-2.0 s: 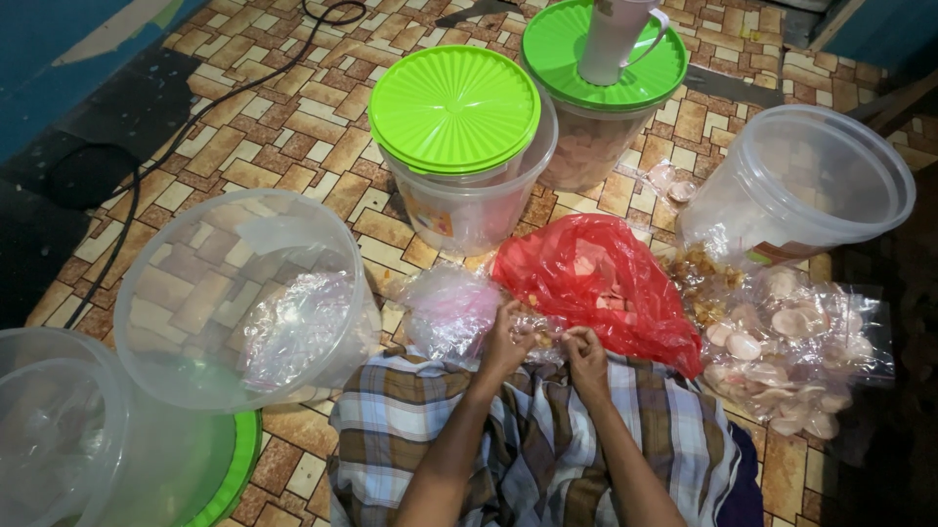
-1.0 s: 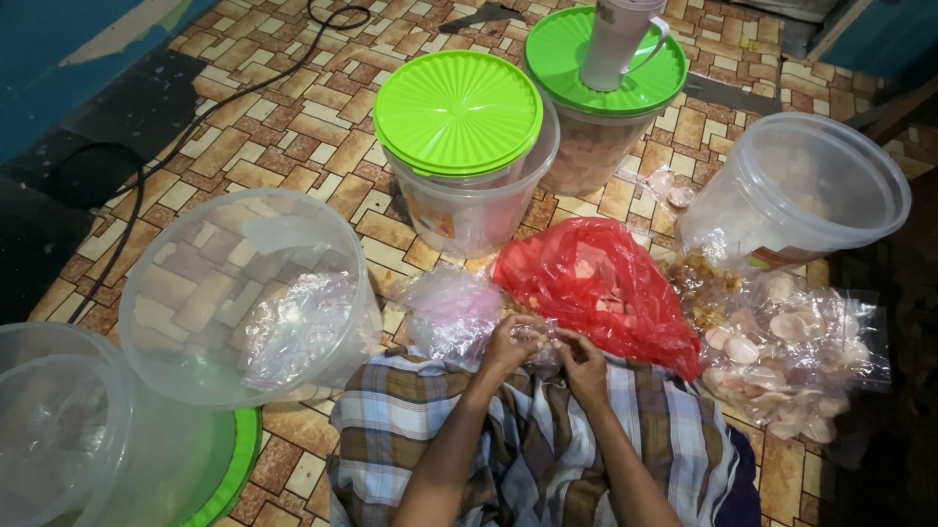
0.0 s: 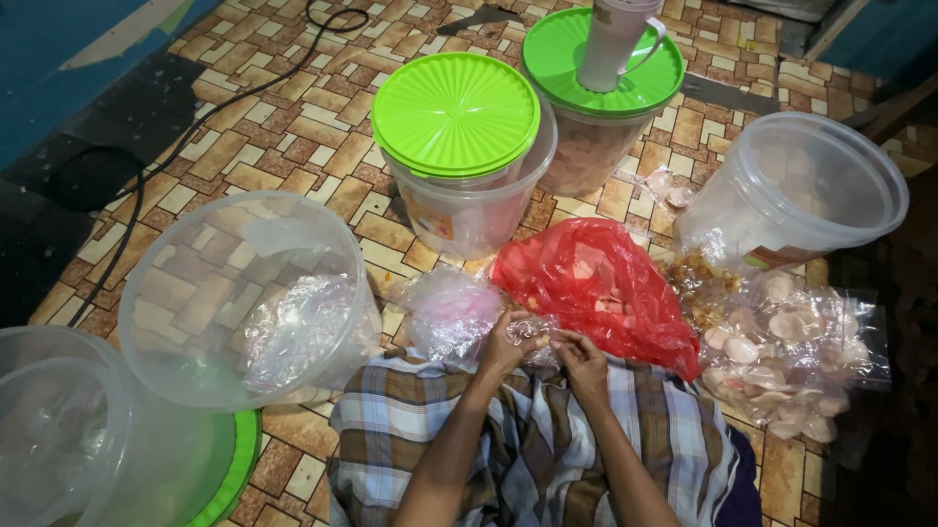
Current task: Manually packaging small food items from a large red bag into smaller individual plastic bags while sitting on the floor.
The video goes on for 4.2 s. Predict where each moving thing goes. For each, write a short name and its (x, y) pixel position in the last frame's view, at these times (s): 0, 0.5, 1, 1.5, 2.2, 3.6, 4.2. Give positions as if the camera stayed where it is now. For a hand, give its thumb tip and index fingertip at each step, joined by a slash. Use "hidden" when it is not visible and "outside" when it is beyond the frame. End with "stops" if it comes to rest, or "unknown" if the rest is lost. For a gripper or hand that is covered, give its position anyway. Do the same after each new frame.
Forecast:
left hand: (541, 341)/(522, 310) (544, 348)/(524, 307) (536, 341)/(524, 309) (529, 327)/(511, 302) (545, 346)/(527, 306) (536, 332)/(524, 306) (534, 333)/(523, 305)

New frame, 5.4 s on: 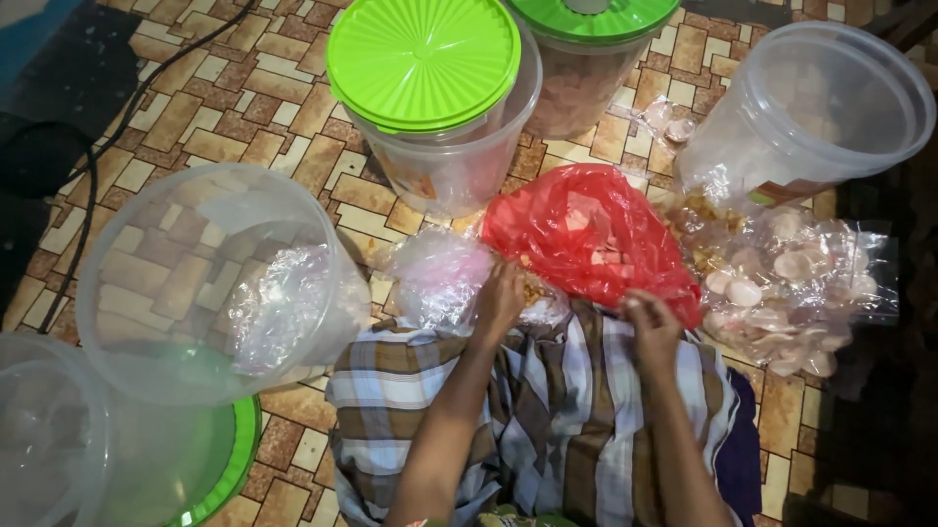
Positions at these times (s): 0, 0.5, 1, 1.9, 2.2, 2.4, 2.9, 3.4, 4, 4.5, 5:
small clear plastic bag: hidden hidden hidden hidden hidden hidden hidden (432, 217) (549, 310) (556, 308) (584, 315)
left hand: (523, 277)/(521, 263) (533, 267)/(530, 268) (515, 309)/(515, 303) (445, 265)/(439, 250) (454, 273)/(437, 258) (448, 272)/(436, 262) (422, 247)/(419, 244) (403, 231)/(399, 232) (545, 314)/(542, 306) (549, 316)/(548, 308) (476, 275)/(473, 272)
right hand: (628, 300)/(634, 289) (581, 318)/(578, 308) (580, 319)/(576, 309) (572, 323)/(568, 312) (570, 326)/(567, 315) (569, 325)/(565, 315) (571, 327)/(565, 316) (569, 327)/(565, 315) (555, 337)/(555, 313) (561, 333)/(561, 312) (584, 319)/(581, 315)

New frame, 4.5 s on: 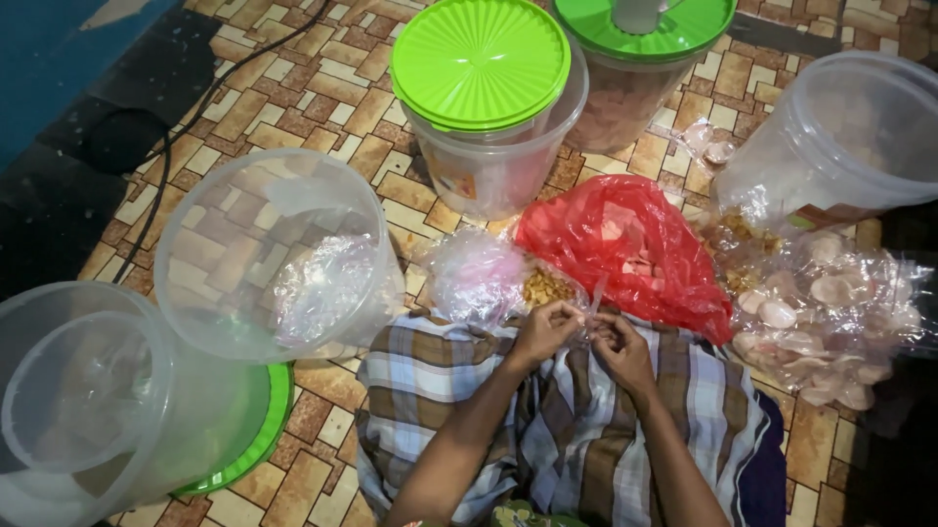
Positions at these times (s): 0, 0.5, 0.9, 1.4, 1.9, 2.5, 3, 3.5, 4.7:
small clear plastic bag: (589, 310) (616, 321) (621, 319) (604, 313) (584, 327) (578, 319) stops
left hand: (582, 317)/(582, 309) (517, 268)/(514, 265) (459, 274)/(433, 260) (523, 303)/(527, 293) (590, 336)/(568, 300) (562, 307)/(562, 303) (547, 298)/(544, 298) (564, 311)/(531, 279) (563, 315)/(545, 282)
right hand: (592, 336)/(593, 315) (616, 325)/(613, 321) (631, 321)/(629, 321) (627, 320)/(627, 318) (605, 325)/(601, 313) (596, 328)/(596, 318) stops

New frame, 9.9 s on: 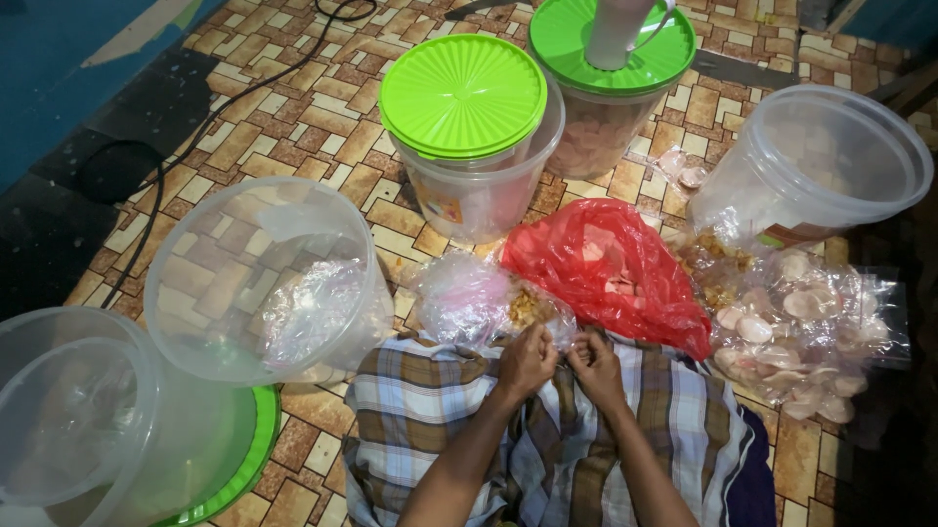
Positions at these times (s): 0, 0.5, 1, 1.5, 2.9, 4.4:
left hand: (552, 347)/(549, 341) (553, 344)/(549, 341) (552, 331)/(541, 320) (540, 321)/(527, 306) (562, 340)/(558, 320) (545, 332)/(542, 319)

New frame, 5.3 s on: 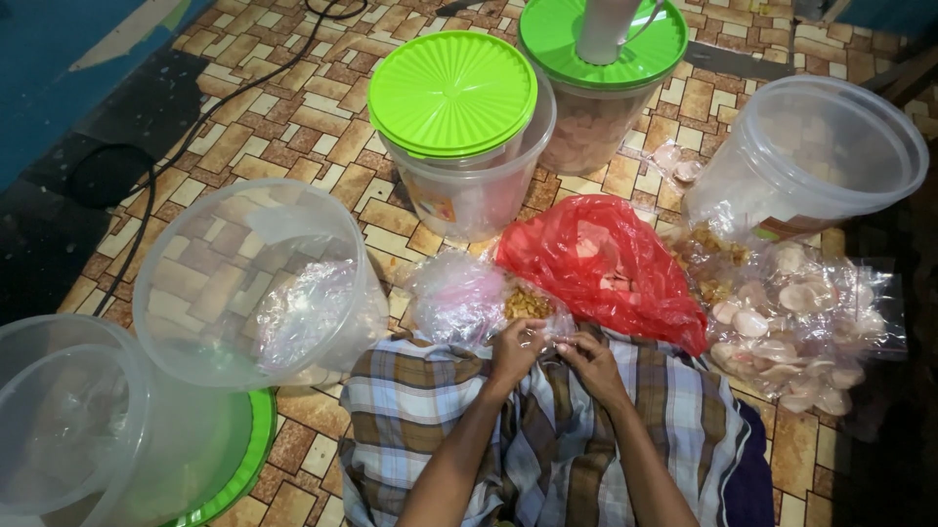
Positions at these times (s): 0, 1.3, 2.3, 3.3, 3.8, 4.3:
small clear plastic bag: (553, 334) (515, 318) (524, 312) stops
left hand: (545, 334)/(543, 321) (508, 309)/(508, 307) (515, 310)/(515, 308) stops
right hand: (556, 347)/(553, 343) (541, 315)/(532, 306) (517, 317)/(519, 290) (522, 328)/(516, 292) (551, 293)/(557, 278) (555, 304)/(559, 290)

